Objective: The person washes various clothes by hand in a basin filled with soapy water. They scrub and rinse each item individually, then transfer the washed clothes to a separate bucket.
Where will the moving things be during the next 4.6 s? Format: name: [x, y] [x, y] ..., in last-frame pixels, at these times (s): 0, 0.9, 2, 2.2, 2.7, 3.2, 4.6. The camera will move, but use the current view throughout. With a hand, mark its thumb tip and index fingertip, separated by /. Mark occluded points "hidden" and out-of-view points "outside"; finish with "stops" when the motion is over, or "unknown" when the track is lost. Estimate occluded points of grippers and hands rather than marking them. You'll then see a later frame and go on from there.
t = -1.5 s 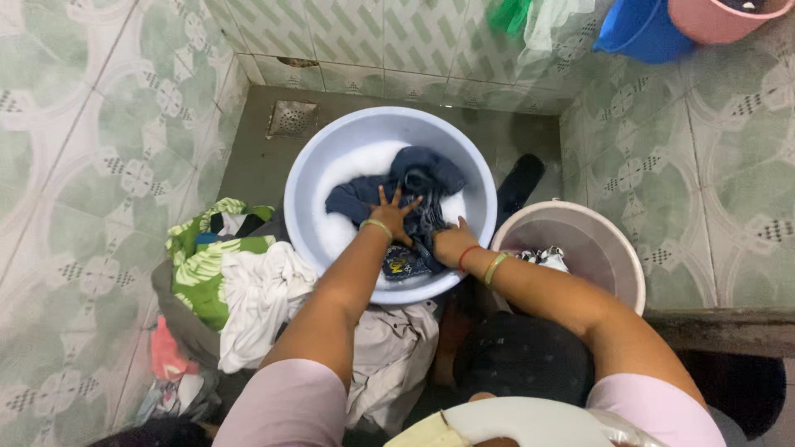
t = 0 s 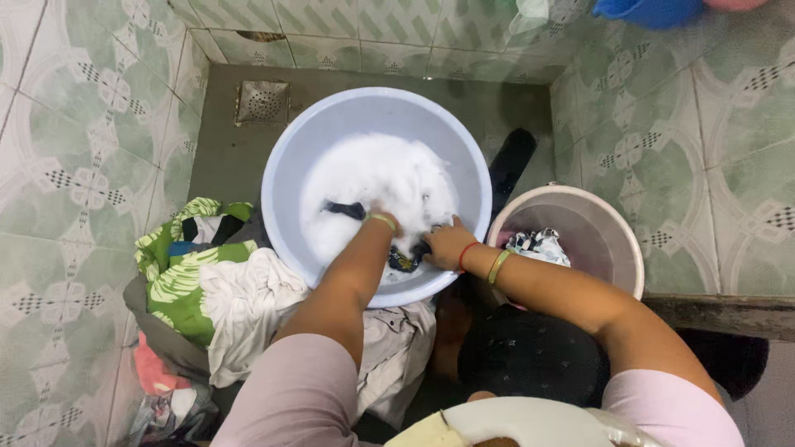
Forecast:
dark blue jeans: [388, 238] [392, 216] [398, 176] [387, 162] [361, 149] [380, 184] [365, 171]
left hand: [403, 243]/[395, 218] [400, 228]/[392, 180] [391, 157]/[384, 149] [374, 152]/[366, 144] [347, 121]/[324, 100] [389, 196]/[347, 164] [363, 176]/[344, 155]
right hand: [426, 260]/[427, 241] [425, 260]/[433, 244] [423, 222]/[450, 171] [417, 224]/[451, 174] [404, 213]/[409, 203] [399, 228]/[415, 207] [425, 194]/[423, 206]

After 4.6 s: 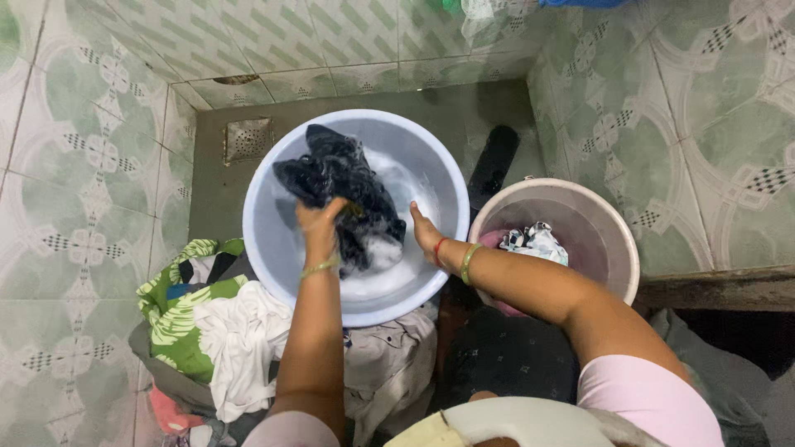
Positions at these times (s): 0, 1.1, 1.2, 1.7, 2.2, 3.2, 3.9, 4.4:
dark blue jeans: [345, 192] [341, 202] [342, 203] [347, 189] [545, 233] [526, 244] [508, 253] [508, 253]
white garment: [242, 341] [242, 341] [242, 341] [242, 341] [242, 341] [260, 365] [277, 360] [270, 387]
left hand: [344, 198]/[324, 181] [296, 211]/[326, 187] [296, 206]/[326, 183] [310, 194]/[333, 170] [512, 234]/[494, 208] [277, 296]/[270, 290] [272, 311]/[264, 307] [273, 328]/[270, 316]
right hand: [413, 203]/[416, 215] [374, 190]/[359, 185] [371, 194]/[356, 187] [401, 177]/[389, 164] [573, 237]/[578, 220] [506, 262]/[509, 244] [345, 336]/[344, 331] [262, 356]/[264, 341]

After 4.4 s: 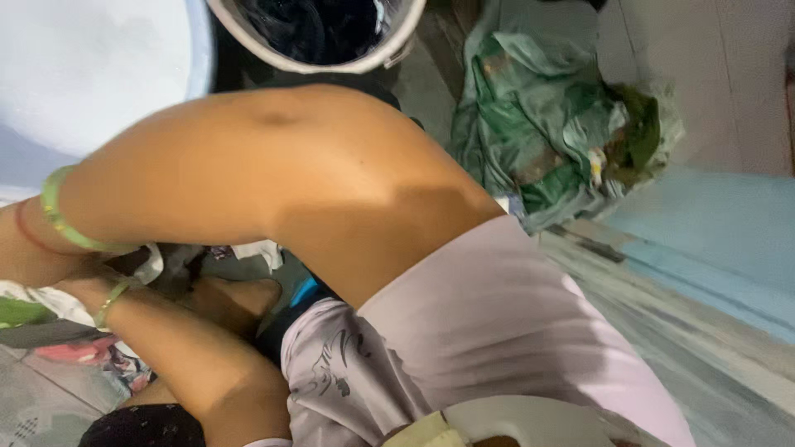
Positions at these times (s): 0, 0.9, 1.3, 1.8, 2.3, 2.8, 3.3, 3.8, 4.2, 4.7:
white garment: [62, 298] [47, 274] [50, 243] outside [60, 44] outside stops
light beige shirt: [255, 253] [255, 253] [255, 253] [255, 253] [231, 222] outside outside outside [12, 113] [99, 62]
left hand: [45, 236]/[37, 224] outside outside outside [215, 217]/[198, 194] outside outside [13, 114]/outside outside [168, 91]/[126, 22]
right hand: [44, 271]/[35, 255] [54, 159]/[3, 118] [63, 238]/outside outside [6, 136]/outside outside unknown

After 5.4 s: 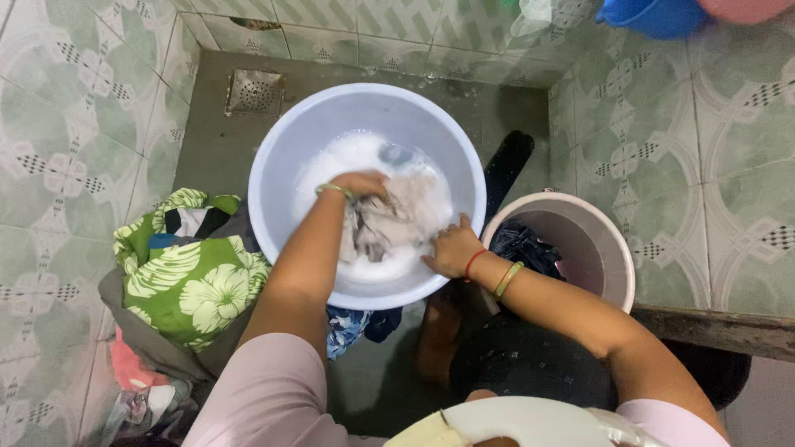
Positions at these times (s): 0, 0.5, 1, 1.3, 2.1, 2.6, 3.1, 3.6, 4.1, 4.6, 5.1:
white garment: hidden hidden hidden hidden hidden hidden hidden hidden [403, 241] [402, 246] [525, 249]
light beige shirt: [391, 214] [369, 207] [383, 202] [385, 210] [378, 196] [393, 206] [382, 164] [404, 222] [363, 220] [372, 221] [496, 196]
left hand: [388, 202]/[394, 197] [393, 244]/[395, 228] [373, 159]/[364, 145] [392, 224]/[394, 182] [357, 151]/[359, 141] [392, 241]/[386, 214] [376, 157]/[367, 132] [400, 233]/[383, 217] [335, 213]/[344, 189] [370, 197]/[383, 181] [346, 210]/[354, 185]
right hand: [425, 259]/[440, 248] [424, 261]/[439, 250] [422, 260]/[435, 245] [421, 260]/[436, 248] [423, 260]/[436, 248] [423, 260]/[439, 250] [411, 251]/[423, 212] [415, 196]/[377, 211] [411, 192]/[392, 177] [394, 216]/[392, 196] [528, 160]/[502, 141]

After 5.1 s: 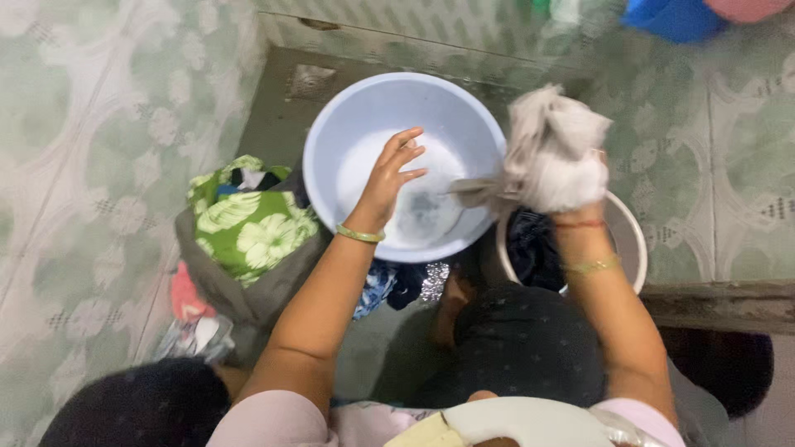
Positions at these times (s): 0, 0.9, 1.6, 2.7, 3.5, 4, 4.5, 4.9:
white garment: [565, 184] [606, 259] stops
light beige shirt: [544, 143] [572, 239] stops
grey trousers: [242, 304] [284, 297] [265, 288] [449, 171] [440, 179] [451, 148] [415, 184] [417, 191]
left hand: [412, 150]/[419, 134] [256, 257]/[242, 253] [243, 246]/[245, 244] [376, 252]/[339, 199] [340, 202]/[298, 185] [371, 129]/[339, 117] [421, 226]/[431, 167] [426, 229]/[429, 200]
right hand: [575, 119]/[554, 101] [452, 206]/[463, 169] [435, 230]/[434, 184] [520, 117]/[516, 90] [553, 92]/[526, 69] [517, 112]/[518, 96] [454, 230]/[453, 211] [453, 233]/[458, 217]

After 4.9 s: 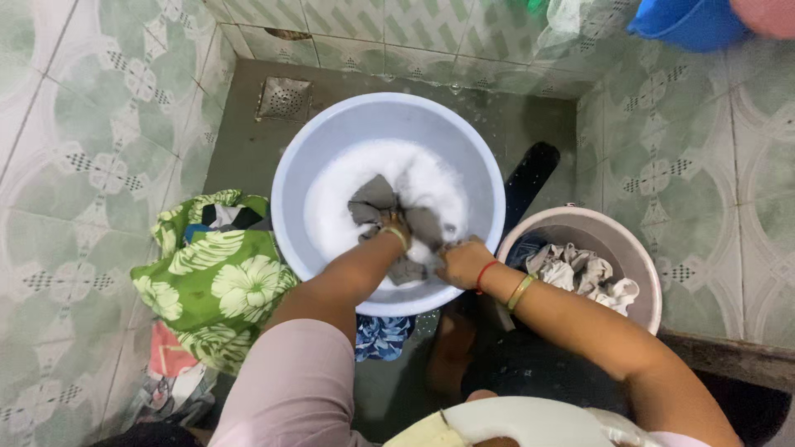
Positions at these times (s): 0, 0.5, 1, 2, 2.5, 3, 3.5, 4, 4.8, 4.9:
grey trousers: [395, 221] [417, 214] [389, 195] [397, 206] [392, 206] [379, 184] [370, 186] [385, 179] [478, 208] [543, 223]
left hand: [409, 257]/[410, 224] [419, 199]/[416, 198] [404, 232]/[409, 182] [403, 208]/[403, 171] [383, 248]/[398, 208] [378, 178]/[366, 157] [375, 200]/[329, 160] [375, 197]/[383, 178] [447, 186]/[483, 182] [516, 197]/[549, 201]
right hand: [436, 273]/[440, 252] [437, 272]/[454, 267] [435, 268]/[440, 254] [434, 270]/[439, 251] [432, 271]/[436, 252] [431, 264]/[442, 252] [435, 205]/[396, 217] [429, 165]/[411, 154] [535, 189]/[514, 176] [613, 218]/[589, 200]

